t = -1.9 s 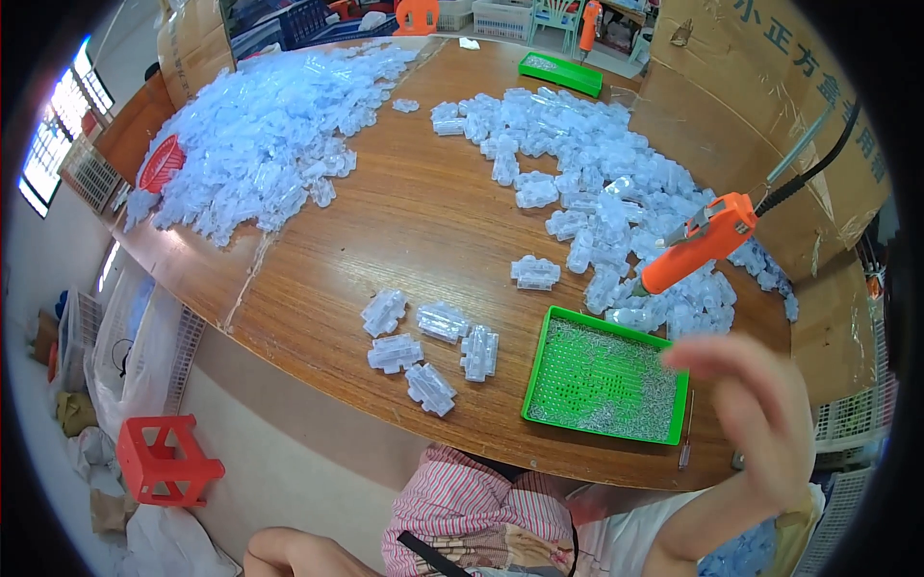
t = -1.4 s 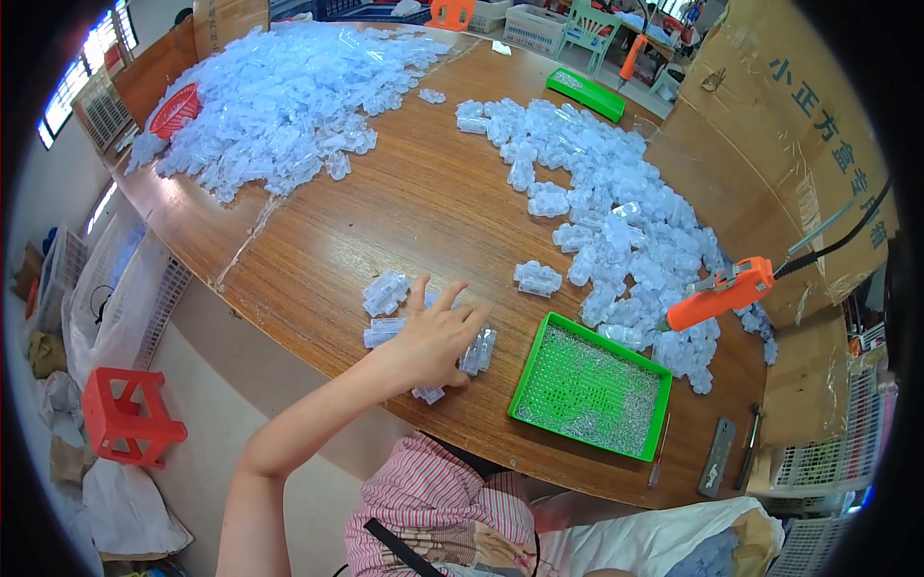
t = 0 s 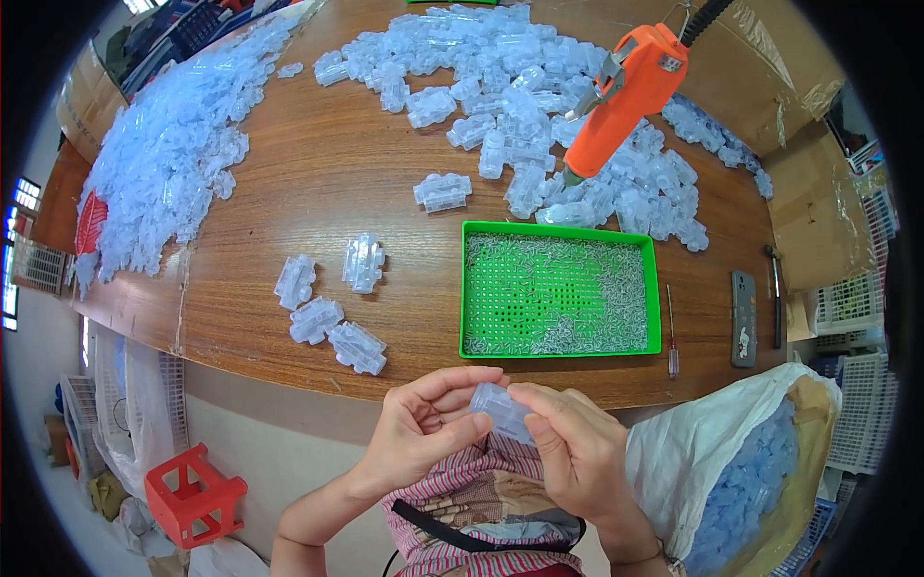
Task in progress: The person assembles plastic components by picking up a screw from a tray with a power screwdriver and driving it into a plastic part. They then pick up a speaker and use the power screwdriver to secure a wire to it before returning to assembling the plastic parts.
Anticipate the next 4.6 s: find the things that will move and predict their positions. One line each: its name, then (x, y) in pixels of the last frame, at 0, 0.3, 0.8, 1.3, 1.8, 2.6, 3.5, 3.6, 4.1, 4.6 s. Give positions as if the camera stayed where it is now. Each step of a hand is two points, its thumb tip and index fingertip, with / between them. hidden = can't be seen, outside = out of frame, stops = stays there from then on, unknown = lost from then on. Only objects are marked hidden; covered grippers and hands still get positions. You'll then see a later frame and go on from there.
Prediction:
orange power screwdriver: (625, 101) (625, 101) (625, 101) (649, 145) (764, 232) (799, 263) (809, 273) (812, 271) (814, 287) (820, 284)
translucent blue plastic part: (504, 413) (506, 390) (441, 341) (408, 315) (397, 312) stops
left hand: (482, 421)/(491, 369) (476, 404)/(478, 357) (424, 334)/(422, 311) (402, 280)/(400, 258) (514, 308)/(537, 315) (550, 301)/(570, 336) (564, 299)/(566, 358) (567, 303)/(566, 357) (544, 345)/(532, 391) (544, 328)/(563, 363)
right hand: (528, 425)/(523, 388) (518, 433)/(534, 364) (573, 315)/(598, 266) (588, 145)/(591, 129) (788, 190)/(727, 158) (820, 234)/(764, 181) (821, 257)/(761, 190) (818, 251)/(761, 190) (818, 267)/(754, 198) (827, 260)/(781, 194)

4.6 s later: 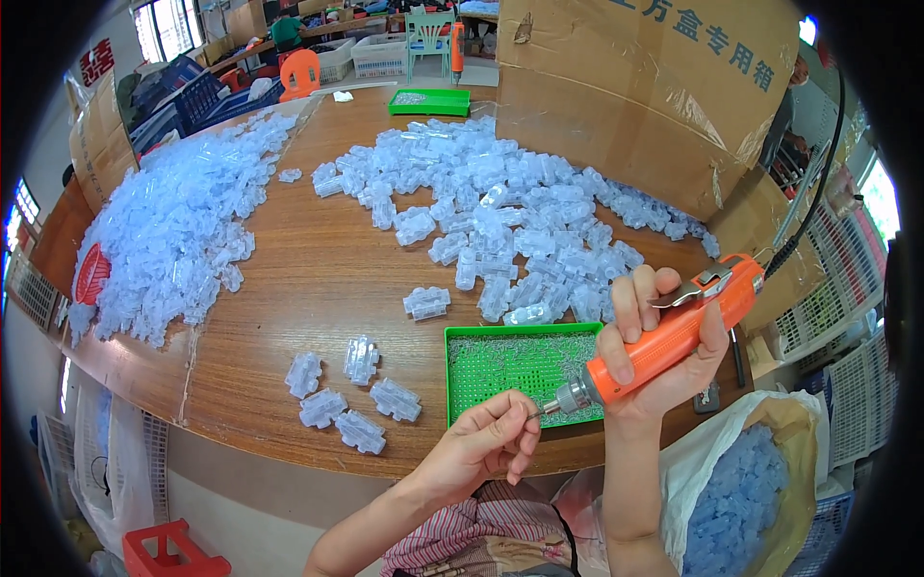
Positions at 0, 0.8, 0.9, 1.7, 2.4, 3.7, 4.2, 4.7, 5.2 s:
orange power screwdriver: (673, 332) (695, 323) (698, 323) (725, 324) (714, 319) (552, 216) stops
translucent blue plastic part: (426, 301) (426, 301) (426, 301) (426, 301) (426, 301) (436, 308) (485, 391) (492, 435) (483, 394)
left hand: (510, 402)/(527, 427) (536, 409)/(548, 410) (539, 410)/(549, 409) (552, 412)/(558, 399) (548, 408)/(555, 400) (443, 332)/(433, 297) (429, 370)/(495, 398) (485, 472)/(462, 397) (444, 425)/(406, 356)
right hand: (723, 305)/(667, 275) (741, 292)/(691, 264) (743, 293)/(694, 264) (759, 300)/(720, 263) (752, 297)/(711, 265) (689, 553)/(741, 460) outside/(695, 576) (502, 454)/(504, 403) (484, 392)/(491, 354)

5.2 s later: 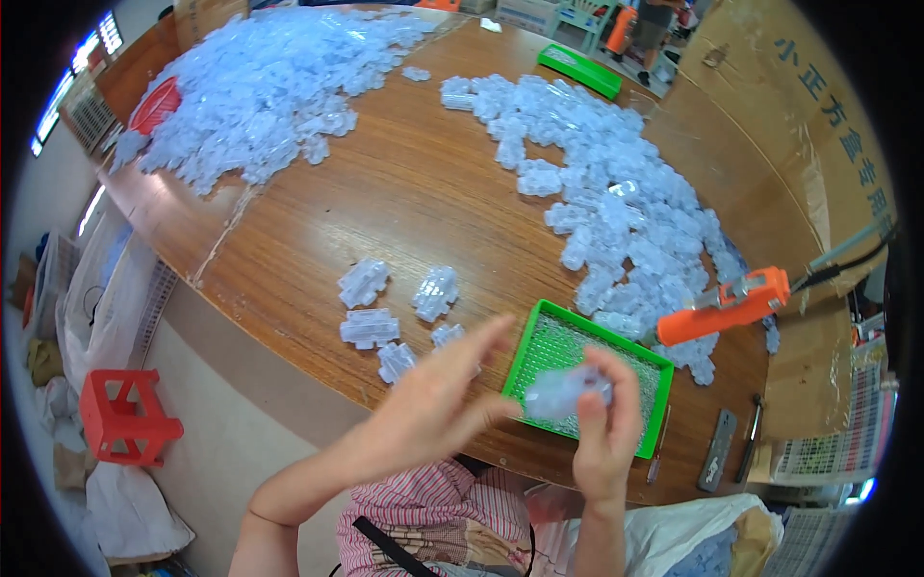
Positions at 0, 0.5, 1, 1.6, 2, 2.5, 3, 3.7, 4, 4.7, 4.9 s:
translucent blue plastic part: (566, 392) (500, 297) stops
translucent blue plastic part: (436, 293) (437, 289) (477, 343) (512, 418) (504, 416) (500, 412) (509, 394) (515, 401) (543, 374) (422, 290) (424, 296)
left hand: (513, 409)/(508, 318) (443, 310)/(422, 255) (484, 377)/(484, 281) (486, 434)/(505, 396) (484, 437)/(489, 393) (476, 435)/(481, 389) (489, 430)/(484, 388) (491, 431)/(488, 360) (445, 397)/(429, 322) (363, 247)/(376, 229) (362, 244)/(370, 226)
right hand: (575, 393)/(592, 354) (497, 266)/(512, 268) (491, 371)/(503, 318) (505, 444)/(529, 402) (494, 446)/(518, 402) (505, 445)/(532, 397) (515, 452)/(548, 368) (548, 422)/(557, 382) (520, 410)/(543, 360) unknown

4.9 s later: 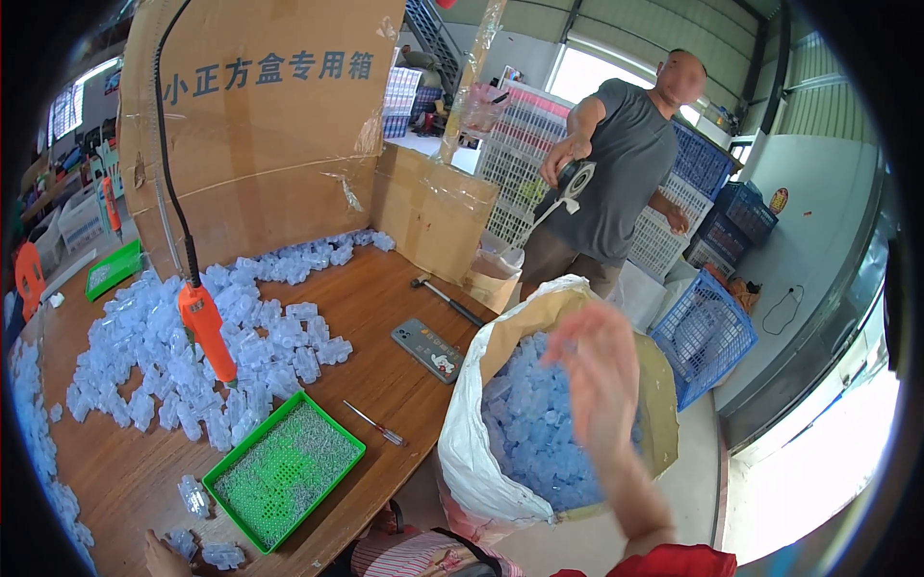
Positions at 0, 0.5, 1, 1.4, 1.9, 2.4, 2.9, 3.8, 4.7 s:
black speaker with string: (575, 179) (611, 218) (604, 253) (521, 366) (271, 568) (195, 554) (208, 542) (224, 554) (251, 573)
left hand: (159, 543)/(148, 529) (363, 502)/(355, 458) (565, 231)/(600, 261) (496, 374)/(501, 356) (346, 546)/(327, 493) (189, 550)/(216, 509) (204, 538)/(228, 501) (213, 538)/(268, 513) (262, 530)/(335, 554)
right hand: (587, 344)/(584, 310) (618, 223)/(613, 213) (596, 273)/(615, 257) (513, 373)/(557, 355) (330, 433)/(297, 384) (338, 444)/(363, 462) (459, 549)/(460, 541) (311, 570)/(270, 511) (332, 565)/(294, 538)

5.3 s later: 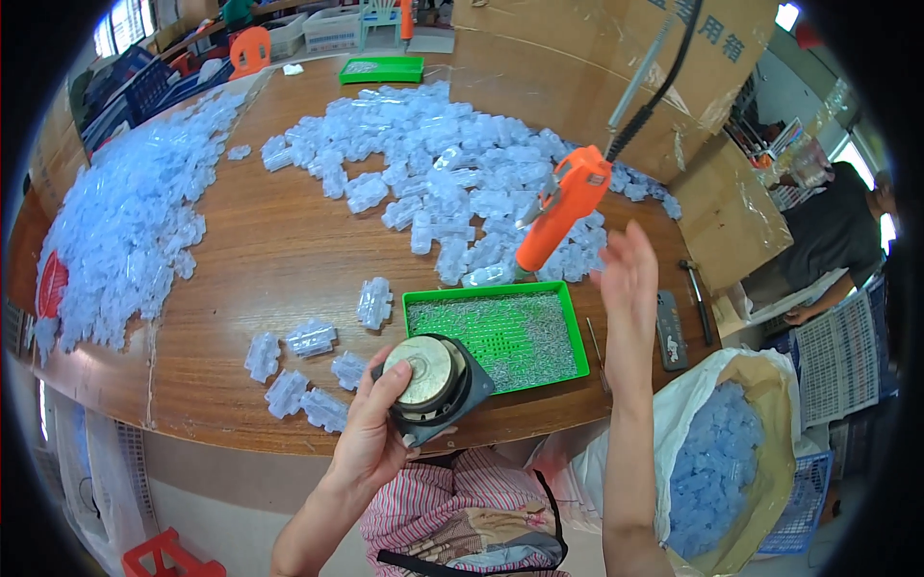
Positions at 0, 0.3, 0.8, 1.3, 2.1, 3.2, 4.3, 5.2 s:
orange power screwdriver: (563, 209) (563, 209) (563, 209) (563, 209) (567, 210) (588, 185) stops
black speaker with string: (430, 382) (453, 366) (493, 388) (488, 389) (442, 361) (426, 349) (492, 398) (498, 403)
left hand: (403, 366)/(426, 355) (434, 365)/(422, 333) (481, 434)/(460, 344) (479, 424)/(478, 368) (440, 395)/(425, 340) (398, 354)/(415, 337) (494, 437)/(481, 377) (447, 386)/(435, 334)
right hand: (602, 270)/(628, 227) (592, 241)/(631, 219) (515, 427)/(539, 359) (506, 428)/(524, 366) (562, 213)/(566, 180) (698, 358)/(681, 383) (583, 412)/(528, 359) (520, 420)/(502, 378)

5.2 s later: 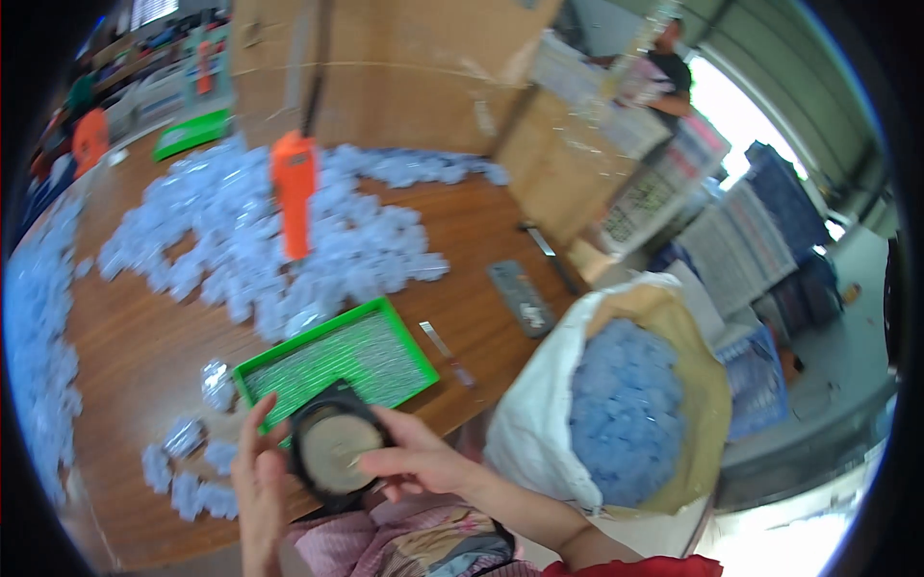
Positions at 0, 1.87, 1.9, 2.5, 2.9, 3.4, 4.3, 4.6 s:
orange power screwdriver: (293, 195) (259, 205) (257, 208) (280, 265) (338, 276) (262, 287) (310, 303) (438, 354)
black speaker with string: (339, 449) (250, 444) (250, 445) (259, 447) (267, 434) (280, 436) (282, 436) (292, 439)
left hand: (271, 454)/(263, 402) (238, 453)/(233, 399) (237, 455)/(231, 402) (249, 457)/(240, 404) (272, 445)/(251, 396) (286, 445)/(266, 399) (289, 443)/(271, 399) (321, 451)/(280, 401)
right hand: (362, 460)/(342, 420) (303, 213)/(309, 176) (297, 218)/(303, 183) (344, 231)/(336, 208) (374, 242)/(369, 251) (367, 256)/(343, 229) (453, 267)/(345, 262) (600, 331)/(414, 289)

